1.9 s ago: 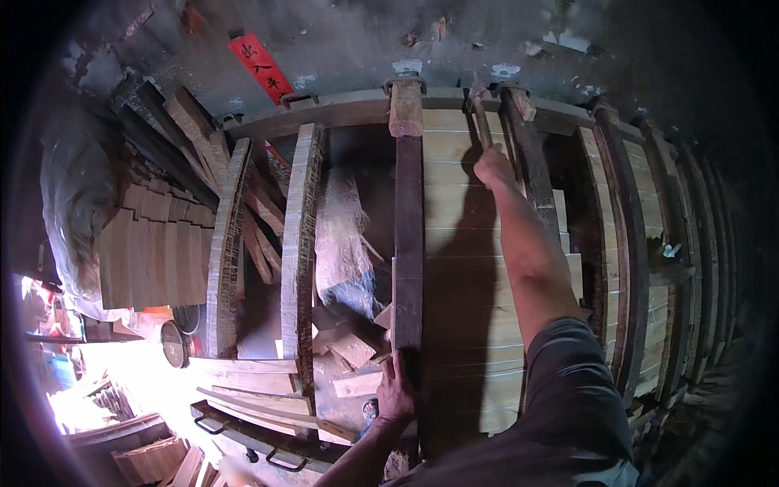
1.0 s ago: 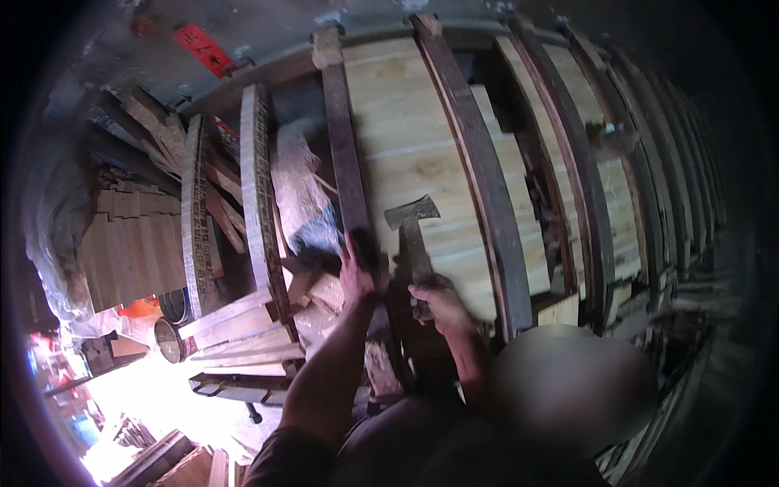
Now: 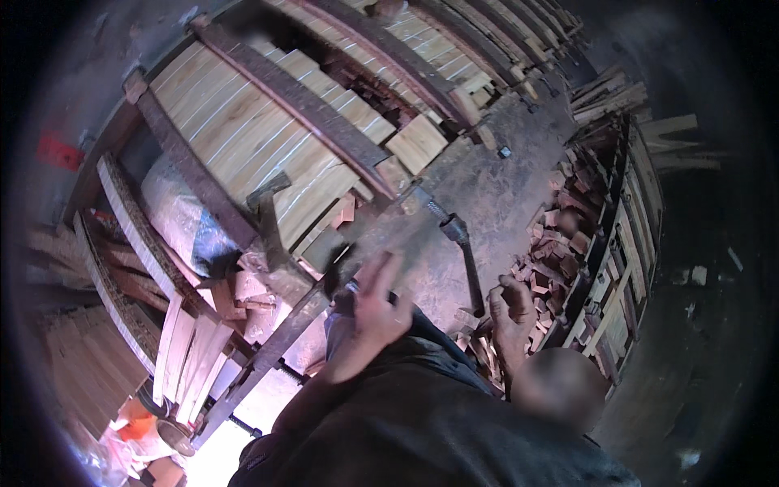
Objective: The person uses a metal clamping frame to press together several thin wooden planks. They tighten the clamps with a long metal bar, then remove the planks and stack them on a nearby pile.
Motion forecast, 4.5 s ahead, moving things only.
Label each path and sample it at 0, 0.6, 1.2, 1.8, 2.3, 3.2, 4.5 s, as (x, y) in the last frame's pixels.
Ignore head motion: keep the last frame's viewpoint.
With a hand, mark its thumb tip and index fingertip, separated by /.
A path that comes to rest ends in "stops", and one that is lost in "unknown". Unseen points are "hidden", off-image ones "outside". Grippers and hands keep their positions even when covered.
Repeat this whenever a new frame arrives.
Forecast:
long metal bar socket wrench: (470, 265) (460, 258) (466, 261) hidden hidden (498, 249) (394, 324)
threaded metal clamp bolt: (292, 373) (292, 373) (292, 373) (292, 373) (292, 373) (292, 373) (352, 292)
left hand: (407, 284)/(399, 255) (475, 303)/(477, 283) (481, 296)/(480, 286) (518, 261)/(514, 262) (525, 232)/(517, 235) (520, 241)/(511, 228) (350, 384)/(353, 379)
right hand: (493, 296)/(499, 280) (464, 291)/(469, 274) (486, 279)/(488, 261) (539, 193)/(541, 187) (536, 179)/(537, 174) (517, 234)/(504, 238) (400, 289)/(386, 285)

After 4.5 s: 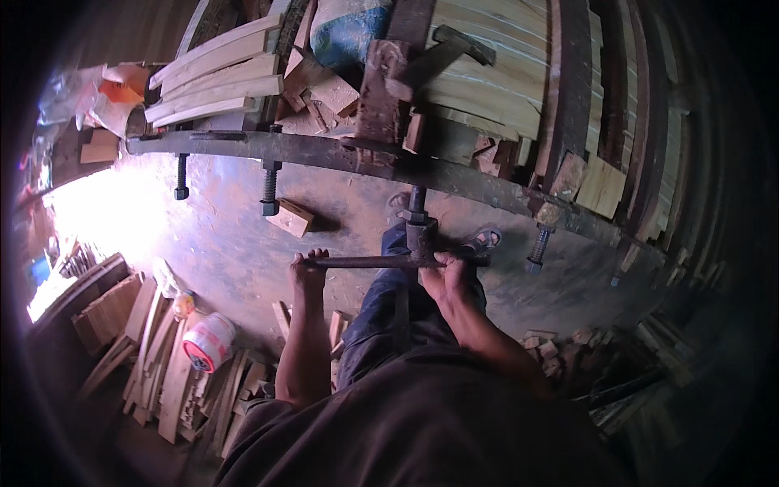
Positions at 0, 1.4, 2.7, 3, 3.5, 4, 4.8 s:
long metal bar socket wrench: (387, 262) (394, 252) (401, 277) (388, 295) (363, 288) (367, 255) (356, 257)
threaded metal clamp bolt: (417, 202) (435, 218) (417, 199) (417, 201) (417, 201) (427, 197) (426, 212)
left hand: (298, 255)/(305, 254) (319, 223)/(326, 222) (347, 299)/(362, 320) (342, 309)/(353, 331) (271, 287)/(279, 306) (280, 245)/(294, 241) (268, 241)/(274, 260)
right hand: (438, 251)/(433, 233) (426, 264)/(424, 249) (358, 300)/(346, 276) (402, 275)/(390, 259) (412, 251)/(415, 243) (399, 235)/(433, 231) (418, 241)/(427, 227)

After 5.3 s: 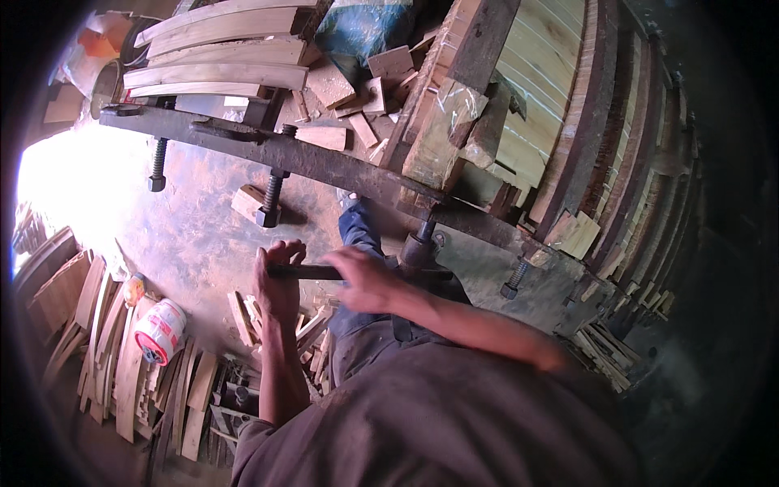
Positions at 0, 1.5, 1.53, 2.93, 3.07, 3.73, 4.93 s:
long metal bar socket wrench: (353, 273) (459, 331) (472, 346) (360, 258) (356, 258) (374, 257) (375, 315)
left hand: (256, 250)/(282, 243) (495, 344)/(486, 342) (488, 341)/(477, 343) (275, 230)/(293, 236) (277, 233)/(290, 236) (277, 234)/(282, 239) (271, 339)/(298, 315)
right hand: (337, 288)/(326, 255) (471, 278)/(461, 281) (460, 268)/(452, 271) (412, 254)/(430, 241) (417, 254)/(429, 233) (332, 258)/(330, 250) (330, 358)/(325, 332)

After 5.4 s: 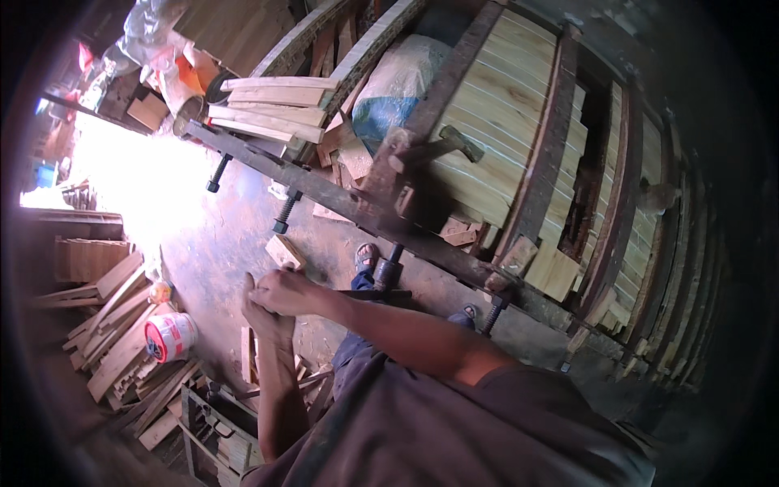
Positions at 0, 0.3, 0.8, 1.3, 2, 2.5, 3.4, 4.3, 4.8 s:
long metal bar socket wrench: (343, 295) (351, 302) (364, 317) (334, 316) (334, 291) (330, 284) (334, 287) (344, 298) (363, 316)
left hand: (245, 276)/(276, 268) (259, 293)/(287, 277) (352, 321)/(360, 326) (267, 287)/(277, 309) (265, 256)/(271, 266) (261, 246)/(266, 261) (261, 263)/(277, 254) (269, 286)/(291, 279) (308, 322)/(323, 303)
right hand: (256, 293)/(267, 295) (271, 310)/(281, 302) (388, 282)/(382, 284) (381, 293)/(381, 289) (379, 281)/(398, 285) (386, 281)/(398, 278) (268, 269)/(282, 274) (275, 299)/(275, 294) (332, 340)/(325, 328)

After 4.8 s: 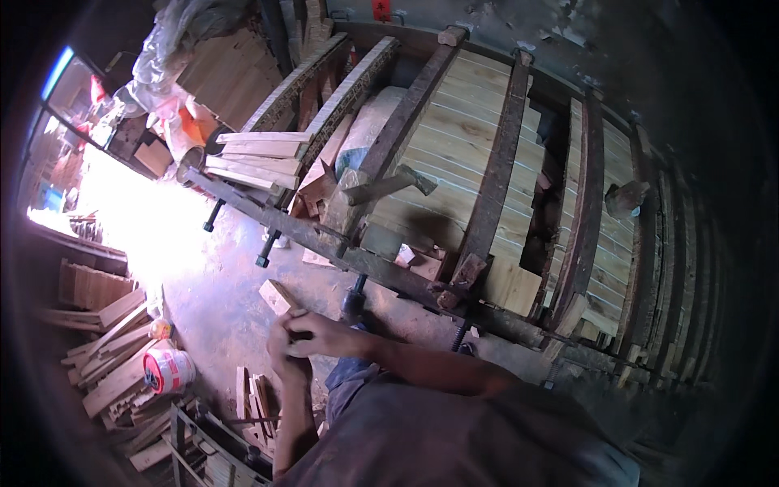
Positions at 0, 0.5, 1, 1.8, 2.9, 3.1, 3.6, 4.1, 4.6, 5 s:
long metal bar socket wrench: (323, 331) (326, 341) (385, 374) (390, 372) (388, 369) (392, 373) (439, 401) (453, 422) (424, 407) (396, 391)
threaded metal clamp bolt: (460, 337) (460, 337) (460, 337) (458, 338) (455, 336) (450, 338) (474, 354) (473, 358) (455, 342) (455, 342)
left hand: (274, 332)/(289, 319) (289, 320)/(289, 339) (338, 334)/(343, 349) (326, 336)/(336, 350) (313, 348)/(329, 338) (316, 363)/(332, 353) (379, 399)/(404, 389) (435, 431)/(446, 409) (425, 414)/(417, 428) (337, 365)/(347, 378)
right hand: (293, 349)/(290, 340) (369, 349)/(371, 348) (428, 379)/(435, 372) (423, 366)/(434, 346) (317, 356)/(316, 355) (312, 367)/(314, 360) (400, 422)/(395, 413) (451, 418)/(442, 418) (437, 384)/(430, 384) (432, 385)/(440, 381)

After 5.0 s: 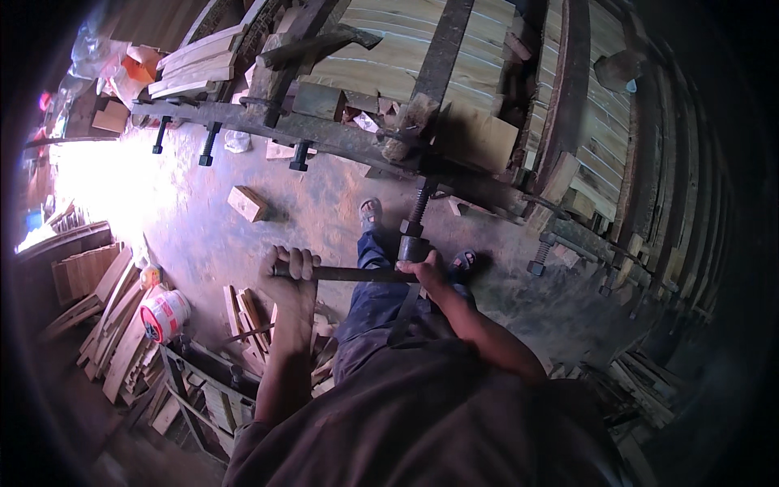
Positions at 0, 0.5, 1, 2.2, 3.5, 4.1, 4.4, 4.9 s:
long metal bar socket wrench: (353, 274) (350, 251) (348, 257) (353, 263) (260, 214) (289, 217) (270, 210) (238, 197)
threaded metal clamp bolt: (301, 156) (301, 156) (301, 156) (301, 156) (301, 156) (312, 171) (297, 157) (271, 131)
left hand: (272, 247)/(284, 261) (267, 211)/(275, 226) (269, 226)/(278, 245) (279, 236)/(283, 252) (206, 195)/(214, 201) (248, 193)/(252, 194) (221, 188)/(221, 194) (186, 182)/(190, 191)
right hand: (400, 266)/(412, 261) (395, 257)/(419, 246) (318, 268)/(318, 256) (413, 246)/(413, 242) (297, 213)/(336, 202) (298, 213)/(329, 199) (299, 213)/(326, 202) (299, 200)/(320, 183)

